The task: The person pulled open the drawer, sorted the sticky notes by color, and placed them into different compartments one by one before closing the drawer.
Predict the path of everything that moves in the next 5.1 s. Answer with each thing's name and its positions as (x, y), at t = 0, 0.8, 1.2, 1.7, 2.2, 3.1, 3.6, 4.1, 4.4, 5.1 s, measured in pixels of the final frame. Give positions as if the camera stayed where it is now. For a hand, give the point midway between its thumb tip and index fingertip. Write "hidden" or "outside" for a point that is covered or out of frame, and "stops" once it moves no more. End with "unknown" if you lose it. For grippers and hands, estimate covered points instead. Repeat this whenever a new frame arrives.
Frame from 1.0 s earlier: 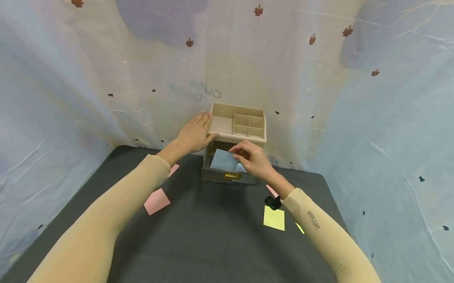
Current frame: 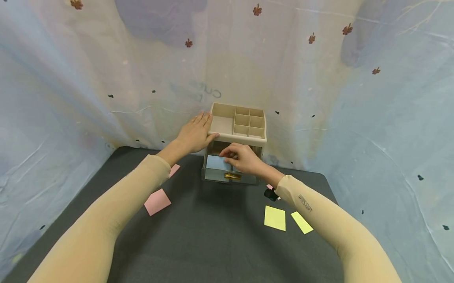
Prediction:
right hand: (219, 159) (217, 162) (217, 164) (217, 160) (219, 153) (225, 154) (231, 162) (228, 179) (225, 186) (229, 180)

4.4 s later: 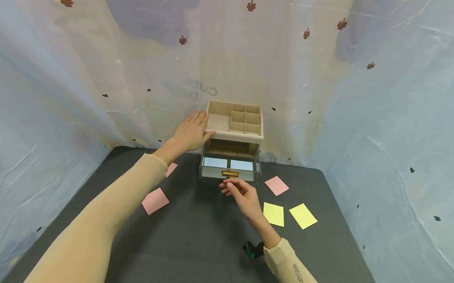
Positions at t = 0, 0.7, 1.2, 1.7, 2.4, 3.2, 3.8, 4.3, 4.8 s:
clear drawer with gold handle: (230, 167) (230, 167) (229, 166) (229, 164) (230, 160) (230, 157) (230, 154) (231, 151) (231, 149)
right hand: (222, 184) (226, 178) (226, 176) (226, 173) (227, 168) (226, 163) (226, 159) (227, 155) (227, 151)

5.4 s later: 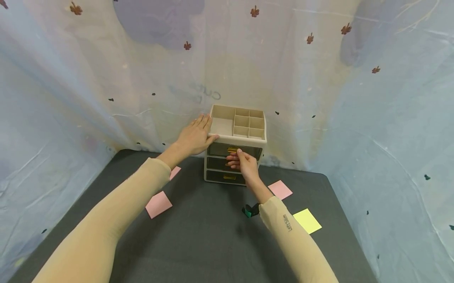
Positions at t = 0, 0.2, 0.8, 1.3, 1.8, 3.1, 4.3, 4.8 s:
right hand: (231, 152) (231, 151) (231, 154) (229, 164) (226, 170) (229, 165) (228, 171) (228, 176)

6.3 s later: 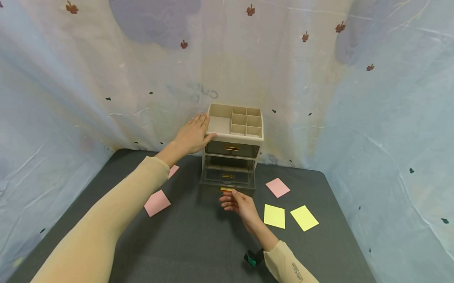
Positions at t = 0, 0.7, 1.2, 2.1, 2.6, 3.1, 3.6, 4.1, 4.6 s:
right hand: (224, 192) (225, 193) (233, 198) (266, 199) (277, 200) (277, 206) (274, 210) (273, 212) (272, 214)

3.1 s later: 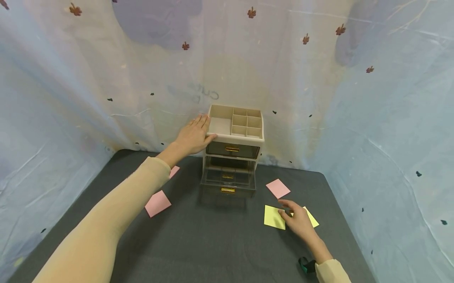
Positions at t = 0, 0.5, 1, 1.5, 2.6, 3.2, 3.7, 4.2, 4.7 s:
yellow sticky note: (275, 217) (275, 217) (274, 217) (274, 217) (276, 220) (273, 218) (275, 210) (277, 199) (277, 186)
right hand: (277, 206) (274, 211) (273, 213) (272, 214) (271, 212) (270, 210) (275, 201) (280, 191) (282, 179)

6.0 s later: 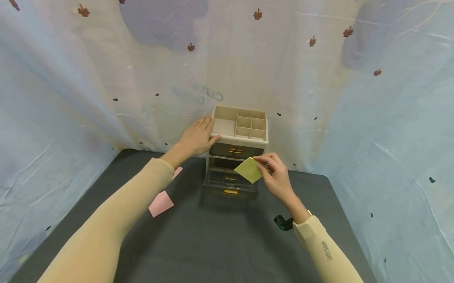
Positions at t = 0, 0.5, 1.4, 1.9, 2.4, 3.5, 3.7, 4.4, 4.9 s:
yellow sticky note: (250, 170) (238, 169) (220, 178) (217, 182) stops
right hand: (253, 163) (239, 162) (217, 171) (213, 174) (212, 173) (214, 177) (214, 176) (220, 171) (229, 172)

